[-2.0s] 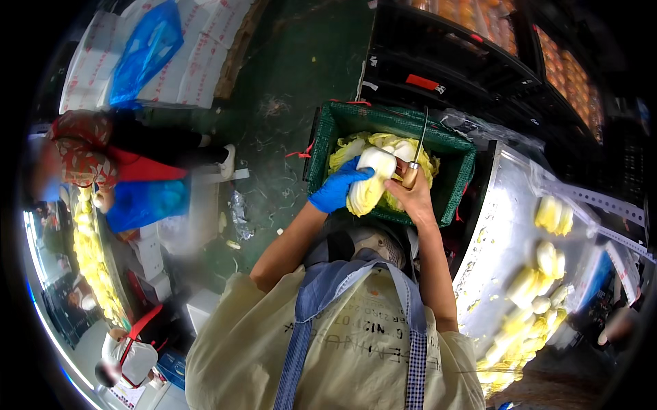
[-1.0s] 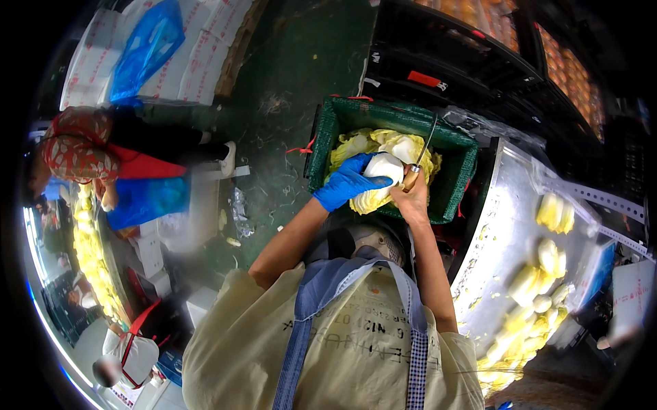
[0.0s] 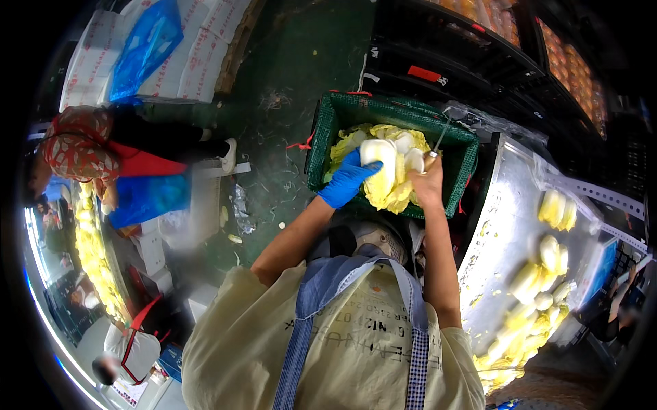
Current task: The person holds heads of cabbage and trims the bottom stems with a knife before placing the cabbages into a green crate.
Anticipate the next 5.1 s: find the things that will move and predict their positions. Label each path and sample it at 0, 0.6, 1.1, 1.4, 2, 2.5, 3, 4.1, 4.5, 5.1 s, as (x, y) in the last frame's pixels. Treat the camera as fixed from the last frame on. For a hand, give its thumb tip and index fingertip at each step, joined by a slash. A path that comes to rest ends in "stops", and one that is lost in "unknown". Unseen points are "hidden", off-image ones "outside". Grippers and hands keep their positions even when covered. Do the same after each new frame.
curved knife with wooden handle: (436, 147) (420, 143) (419, 144) (424, 143) (434, 147) (455, 161) (419, 148) (421, 153) (425, 149) (432, 151)
yellow-white cabbage head: (378, 169) (378, 171) (377, 170) (380, 170) (384, 172) (358, 152) (379, 173) (382, 174) (387, 170) (371, 167)
left hand: (381, 164)/(378, 146) (381, 156)/(384, 142) (379, 153)/(381, 146) (386, 153)/(381, 145) (388, 167)/(384, 145) (344, 134)/(363, 130) (378, 157)/(384, 152) (394, 174)/(389, 151) (397, 181)/(394, 149) (382, 159)/(378, 152)
right hand: (410, 169)/(422, 157) (389, 172)/(404, 158) (392, 170)/(403, 158) (395, 164)/(406, 156) (403, 168)/(416, 158) (430, 167)/(445, 159) (396, 173)/(406, 166) (393, 179)/(405, 168) (398, 177)/(408, 166) (421, 179)/(427, 164)

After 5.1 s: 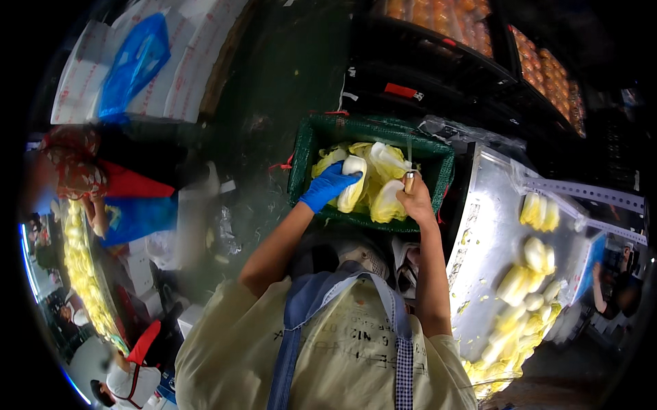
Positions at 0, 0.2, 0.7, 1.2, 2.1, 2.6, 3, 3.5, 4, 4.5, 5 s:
curved knife with wooden handle: (410, 164) (399, 157) (423, 183) hidden hidden (370, 191) (395, 169) (386, 163) (391, 159) (400, 163) (419, 159)
yellow-white cabbage head: (351, 182) (341, 193) (340, 215) (340, 218) (335, 212) (336, 199) (353, 186) (351, 191) (356, 188) (354, 188) (341, 177)
pile of loose cabbage leaves: (372, 177) (372, 177) (372, 177) (347, 176) (345, 173) (314, 182) stops
left hand: (361, 174)/(358, 168) (353, 188)/(338, 181) (355, 213)/(337, 205) (355, 220)/(337, 210) (347, 209)/(329, 203) (345, 188)/(338, 182) (342, 174)/(352, 165) (348, 178)/(358, 168) (358, 186)/(356, 166) (352, 177)/(352, 167) (334, 159)/(339, 156)
right hand: (401, 192)/(405, 177) (400, 187)/(409, 174) (425, 189)/(429, 187) (375, 188)/(377, 184) (369, 193)/(371, 192) (372, 203)/(376, 202) (374, 196)/(382, 195) (357, 194)/(373, 182) (363, 191)/(374, 182) (373, 191)/(378, 181) (388, 183)/(399, 176)

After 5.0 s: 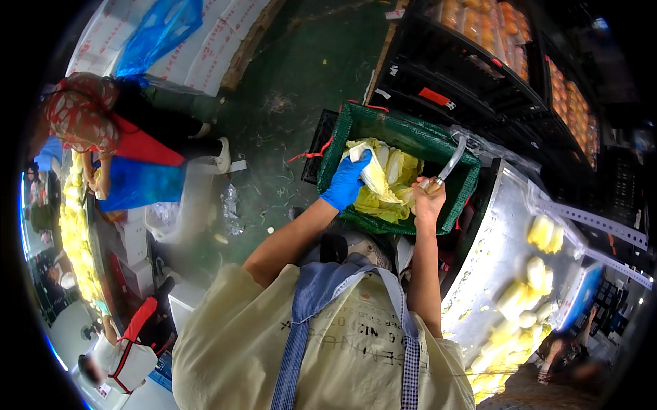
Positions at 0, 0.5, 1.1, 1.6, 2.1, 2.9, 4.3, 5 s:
curved knife with wooden handle: (449, 167) (441, 164) (422, 168) (439, 174) (443, 182) (422, 180) (424, 184) (417, 182)
yellow-white cabbage head: (370, 172) (368, 174) (375, 176) (401, 195) (408, 206) (392, 197) (388, 201) (385, 191)
left hand: (367, 153)/(370, 152) (371, 157)/(370, 149) (380, 170)/(373, 155) (389, 169)/(388, 168) (378, 158)/(381, 162) (397, 189)/(400, 176) (397, 202)/(393, 180) (392, 185)/(393, 177)
right hand: (415, 185)/(427, 180) (418, 188)/(428, 176) (397, 191)/(403, 186) (411, 199)/(419, 194) (412, 212)/(423, 206) (394, 206)/(405, 197) (396, 206)/(406, 202) (391, 201)/(401, 195)

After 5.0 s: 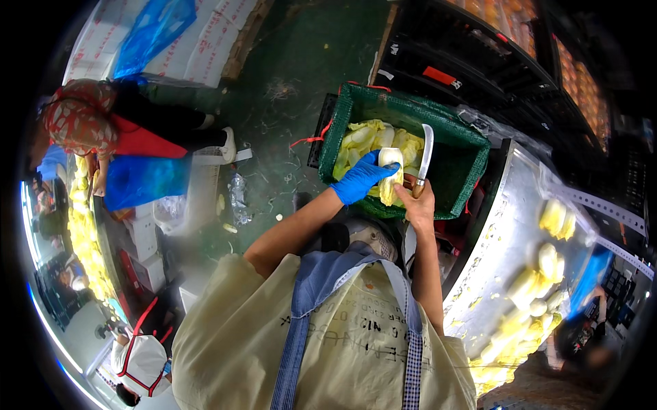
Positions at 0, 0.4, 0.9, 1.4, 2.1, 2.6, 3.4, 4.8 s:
curved knife with wooden handle: (424, 164) (414, 163) (422, 171) (431, 178) (446, 178) (432, 171) (408, 178) (398, 177)
yellow-white cabbage head: (390, 174) (390, 176) (390, 176) (390, 176) (394, 168) (379, 167) (386, 177) (375, 169)
left hand: (397, 168)/(398, 159) (400, 173)/(396, 162) (396, 169)/(394, 159) (394, 164)/(395, 161) (389, 170)/(386, 142) (391, 179)/(391, 155) (392, 191)/(394, 173) (379, 155)/(400, 148)
right hand: (397, 185)/(408, 178) (398, 191)/(409, 185) (394, 190)/(403, 186) (406, 194)/(412, 190) (425, 193)/(428, 189) (418, 188)/(427, 189) (409, 189)/(420, 193) (407, 184)/(396, 197)

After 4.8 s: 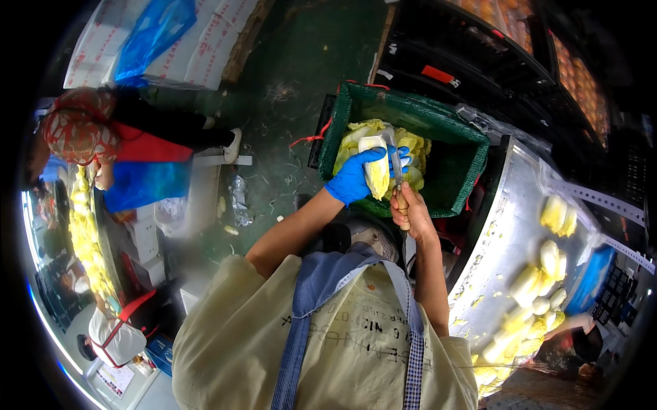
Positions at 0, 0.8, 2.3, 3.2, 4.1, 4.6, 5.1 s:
curved knife with wooden handle: (397, 174) (401, 190) (440, 185) (489, 368) (441, 391) (461, 403) (499, 354)
yellow-white cabbage head: (375, 166) (373, 166) (409, 183) (481, 345) (458, 354) stops
small pale cabbage head: hidden hidden hidden hidden (439, 387) (460, 396) (503, 368)
left hand: (378, 152)/(399, 145) (375, 150)/(394, 147) (419, 183)/(420, 173) (447, 207)/(451, 202) (456, 227)/(459, 222) (455, 231)/(455, 226) (461, 305)/(476, 290)
right hand: (407, 181)/(396, 194) (410, 182)/(402, 195) (406, 197)/(418, 193) (479, 351)/(478, 354) (436, 377)/(428, 389) (455, 399)/(460, 388) (479, 353)/(487, 343)

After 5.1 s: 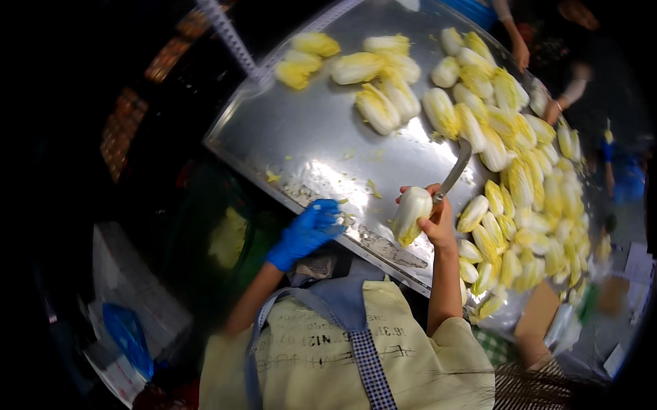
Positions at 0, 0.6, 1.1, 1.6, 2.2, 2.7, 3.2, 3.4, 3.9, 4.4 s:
curved knife with wooden handle: (453, 176) (391, 166) (362, 190) (546, 243) (543, 183) (443, 165) (303, 158) (275, 190) (213, 252) (214, 249)
small pale cabbage head: (412, 214) (289, 222) (322, 199) (534, 229) (533, 216) (532, 203) hidden hidden hidden hidden
large yellow cabbage head: (520, 182) (520, 182) (520, 182) (520, 182) (523, 179) (408, 179) (287, 228) (248, 239) (204, 256) (199, 262)
left hand: (339, 230)/(336, 202) (303, 204)/(324, 199) (322, 208)/(322, 191) (318, 205)/(328, 201) (321, 207)/(329, 204) (330, 200)/(348, 216) (264, 225)/(280, 214) (235, 235)/(251, 220) (222, 255)/(201, 241) (216, 263)/(201, 250)
right hand: (420, 221)/(425, 196) (371, 191)/(372, 194) (330, 226)/(340, 208) (523, 234)/(521, 246) (517, 190)/(530, 197) (417, 203)/(424, 171) (291, 199)/(298, 182) (278, 215)/(289, 203) (225, 256)/(225, 246) (222, 253)/(225, 243)

